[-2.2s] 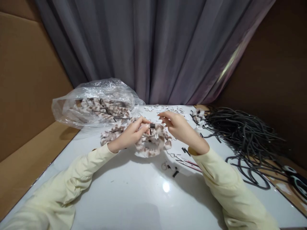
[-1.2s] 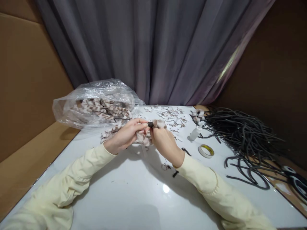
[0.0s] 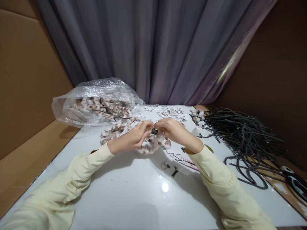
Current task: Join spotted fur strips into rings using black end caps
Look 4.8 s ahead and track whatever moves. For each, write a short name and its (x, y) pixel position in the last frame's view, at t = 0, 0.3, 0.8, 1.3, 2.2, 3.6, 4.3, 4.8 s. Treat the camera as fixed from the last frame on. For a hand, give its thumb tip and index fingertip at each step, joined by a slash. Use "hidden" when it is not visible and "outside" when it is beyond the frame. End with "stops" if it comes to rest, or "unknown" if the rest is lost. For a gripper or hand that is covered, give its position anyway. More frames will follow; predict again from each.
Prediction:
spotted fur ring with black end cap: (151, 141) (154, 141) (149, 144) (153, 143) (149, 133) (149, 135) (154, 138) (152, 138)
left hand: (150, 133)/(154, 128) (151, 133)/(156, 132) (149, 131)/(155, 129) (153, 134)/(155, 131) (151, 122)/(149, 127) (152, 129)/(147, 139) (151, 139)/(147, 145) (149, 142)/(145, 146)
right hand: (163, 129)/(156, 133) (157, 130)/(156, 136) (154, 129)/(155, 130) (155, 131)/(156, 129) (156, 124)/(154, 123) (164, 130)/(161, 130) (153, 131)/(155, 130) (152, 135)/(154, 131)

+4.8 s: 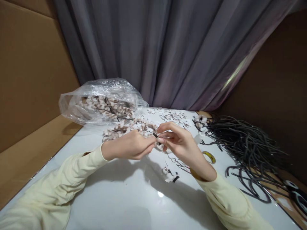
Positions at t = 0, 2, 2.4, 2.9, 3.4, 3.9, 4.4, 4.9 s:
spotted fur ring with black end cap: (156, 142) (145, 149) (146, 148) (145, 146) (144, 143) (149, 144) (152, 143) (151, 148)
left hand: (153, 145)/(149, 148) (156, 138)/(148, 143) (158, 136)/(144, 140) (158, 134)/(145, 140) (156, 133)/(150, 143) (153, 137)/(152, 139) (152, 141)/(154, 132) (154, 138)/(159, 132)

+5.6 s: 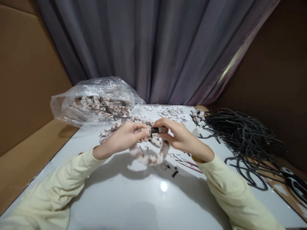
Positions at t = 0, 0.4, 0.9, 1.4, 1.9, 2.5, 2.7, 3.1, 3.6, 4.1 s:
left hand: (150, 131)/(148, 139) (151, 132)/(140, 141) (151, 131)/(139, 136) (153, 130)/(140, 139) (152, 130)/(138, 139) (151, 130)/(139, 138) (152, 130)/(140, 138) (152, 128)/(141, 135) (152, 127)/(142, 136) (150, 129)/(147, 138)
right hand: (160, 134)/(155, 130) (158, 132)/(154, 130) (157, 134)/(151, 131) (160, 131)/(151, 129) (156, 134)/(156, 124) (153, 137)/(155, 141) (159, 136)/(158, 144) (165, 137)/(161, 148) (165, 135)/(163, 142) (159, 129)/(158, 132)

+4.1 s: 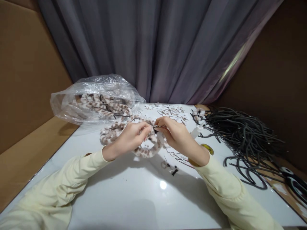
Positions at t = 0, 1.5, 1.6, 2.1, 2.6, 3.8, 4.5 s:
spotted fur ring with black end cap: (149, 142) (149, 131) (149, 132) (153, 135) (157, 137) (147, 140) (148, 143)
left hand: (151, 127)/(147, 136) (147, 125)/(147, 131) (147, 125)/(147, 131) (150, 132)/(149, 138) (148, 136)/(148, 141) (157, 139)/(144, 146) (156, 134)/(150, 145)
right hand: (160, 127)/(159, 130) (160, 132)/(155, 139) (161, 131)/(157, 138) (164, 126)/(162, 132) (160, 127)/(161, 129) (160, 143)/(157, 145) (164, 134)/(162, 139)

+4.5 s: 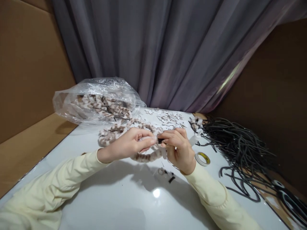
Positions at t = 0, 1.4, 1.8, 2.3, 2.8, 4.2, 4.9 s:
spotted fur ring with black end cap: (149, 149) (153, 145) (152, 150) (151, 152) (152, 144) (152, 143) (153, 142)
left hand: (158, 140)/(151, 150) (150, 143)/(161, 137) (148, 144)/(160, 141) (149, 149)/(156, 146) (158, 143)/(159, 145) (158, 145)/(152, 150) (154, 145)/(152, 147)
right hand: (165, 140)/(163, 146) (163, 147)/(160, 138) (160, 149)/(161, 139) (159, 152)/(161, 142) (161, 148)/(165, 143) (161, 148)/(156, 135) (160, 150)/(163, 139)

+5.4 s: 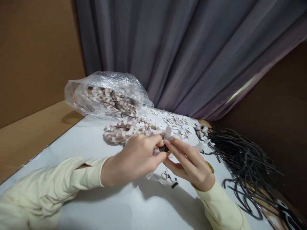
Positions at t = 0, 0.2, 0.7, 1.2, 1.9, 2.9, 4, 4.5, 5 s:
spotted fur ring with black end cap: (161, 146) (150, 154) (149, 151) (148, 154) (149, 154) (144, 164) stops
left hand: (163, 151)/(160, 153) (171, 156)/(163, 159) (163, 161)/(152, 163) (159, 149)/(145, 159) (164, 144)/(147, 147) (157, 153)/(144, 156) (155, 155)/(146, 159) (157, 158)/(146, 160) unknown
right hand: (165, 154)/(165, 142) (166, 156)/(165, 149) (162, 155)/(161, 148) (157, 152)/(159, 149) (165, 147)/(163, 141) (160, 157)/(153, 151) (160, 159)/(153, 154) (158, 161)/(154, 158) (157, 162)/(156, 158)

